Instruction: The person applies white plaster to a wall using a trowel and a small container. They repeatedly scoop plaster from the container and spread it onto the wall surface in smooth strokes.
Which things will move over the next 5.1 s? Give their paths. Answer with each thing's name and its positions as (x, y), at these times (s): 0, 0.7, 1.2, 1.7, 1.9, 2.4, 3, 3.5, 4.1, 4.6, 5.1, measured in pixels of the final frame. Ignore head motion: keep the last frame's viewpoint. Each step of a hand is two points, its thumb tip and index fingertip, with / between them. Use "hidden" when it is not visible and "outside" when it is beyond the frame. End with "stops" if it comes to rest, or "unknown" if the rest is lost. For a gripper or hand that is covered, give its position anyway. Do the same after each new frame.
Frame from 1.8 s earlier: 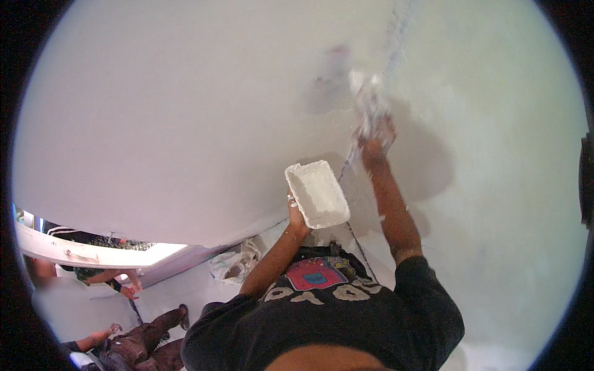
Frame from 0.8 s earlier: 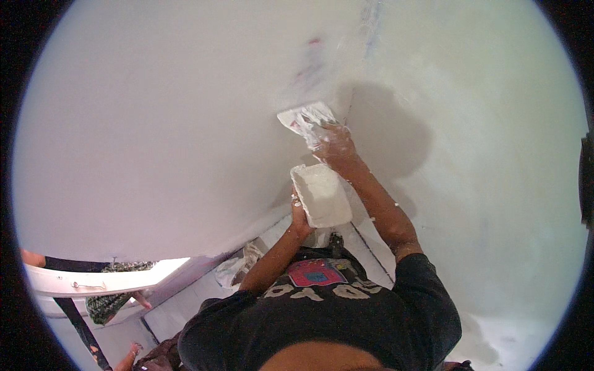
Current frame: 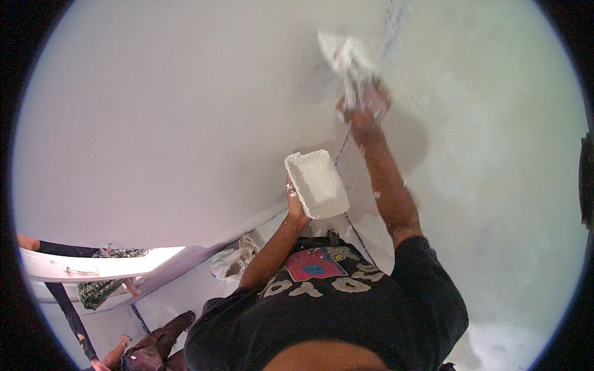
white plastic plaster container: (317, 185) (322, 182) (334, 163) (335, 161) (337, 162) (336, 173) (321, 168) (319, 171) (319, 169) (318, 174) (318, 178)
plaster-covered trowel: (345, 58) (353, 153) (340, 169) (338, 162) (342, 161) (360, 135) (337, 47) (321, 78) (348, 57) (331, 110) (321, 96)
left hand: (293, 174)/(315, 165) (296, 169)/(321, 161) (307, 148)/(338, 144) (307, 146)/(338, 141) (306, 147)/(337, 141) (308, 156)/(333, 150) (292, 162)/(316, 153) (292, 164)/(314, 157) (294, 160)/(315, 153) (294, 167)/(312, 159) (294, 170)/(314, 163)
right hand: (330, 102)/(342, 82) (359, 175)/(365, 151) (349, 188)/(344, 163) (341, 179)/(340, 154) (348, 162)/(348, 147) (387, 128)/(380, 123) (322, 89)/(338, 71) (310, 111)/(314, 91) (332, 100)/(339, 85) (326, 125)/(329, 110) (317, 118)/(321, 103)

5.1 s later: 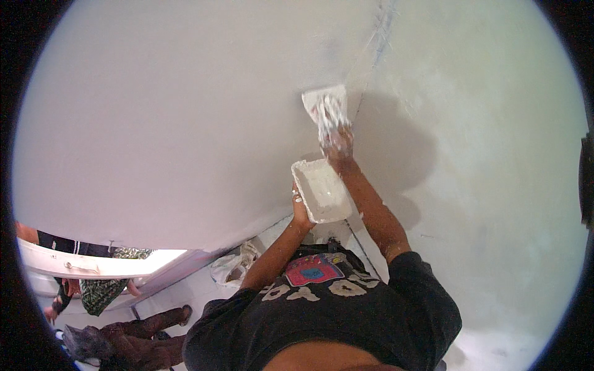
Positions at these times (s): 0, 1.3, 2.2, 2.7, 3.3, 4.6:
plaster-covered trowel: (326, 106) (345, 66) (361, 57) (318, 125) (372, 18) (334, 127)
left hand: (297, 182)/(318, 175) (310, 177)/(334, 173) (303, 180)/(326, 175) (304, 182)/(325, 178) (302, 177)/(325, 171) (299, 182)/(321, 176)
right hand: (322, 129)/(325, 113) (323, 109)/(333, 85) (336, 104)/(340, 88) (310, 159)/(312, 141) (334, 60)/(353, 42) (330, 148)/(333, 126)

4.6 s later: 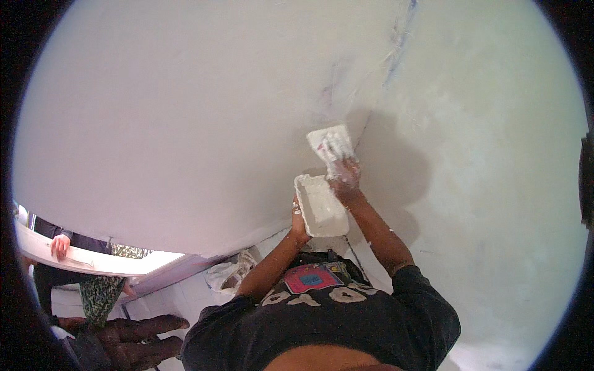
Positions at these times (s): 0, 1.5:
plaster-covered trowel: (330, 145) (329, 112)
right hand: (327, 163)/(330, 143) (320, 139)/(324, 125)

